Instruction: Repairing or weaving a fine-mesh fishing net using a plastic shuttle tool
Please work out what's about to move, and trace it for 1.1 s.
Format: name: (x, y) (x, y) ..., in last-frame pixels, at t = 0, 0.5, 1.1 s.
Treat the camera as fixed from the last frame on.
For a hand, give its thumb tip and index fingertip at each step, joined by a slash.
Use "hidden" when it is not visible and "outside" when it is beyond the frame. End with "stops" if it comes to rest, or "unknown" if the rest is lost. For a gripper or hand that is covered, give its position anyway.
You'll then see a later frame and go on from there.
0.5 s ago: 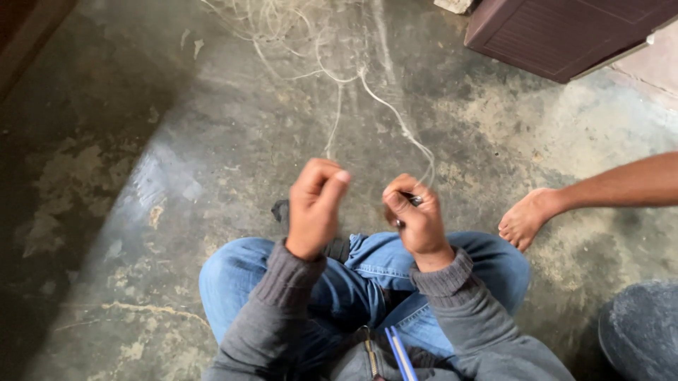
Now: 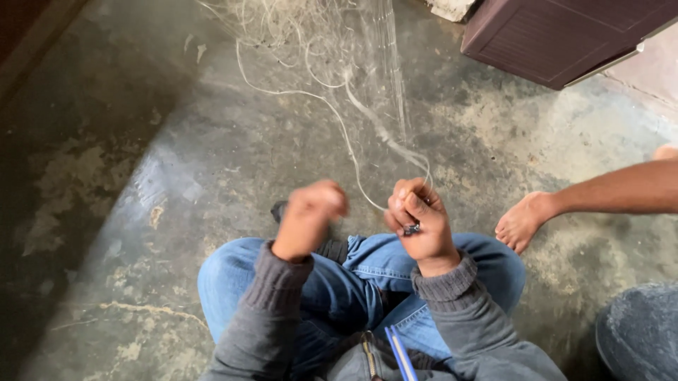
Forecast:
translucent fishing net with white cord: (334, 69) (336, 88) (334, 84)
small metal nail clipper: (411, 229) (435, 222) (443, 205)
left hand: (337, 195)/(337, 218) (282, 181)/(308, 198) (315, 195)/(330, 213)
right hand: (411, 195)/(404, 198) (443, 185)/(414, 179) (454, 155)/(443, 181)

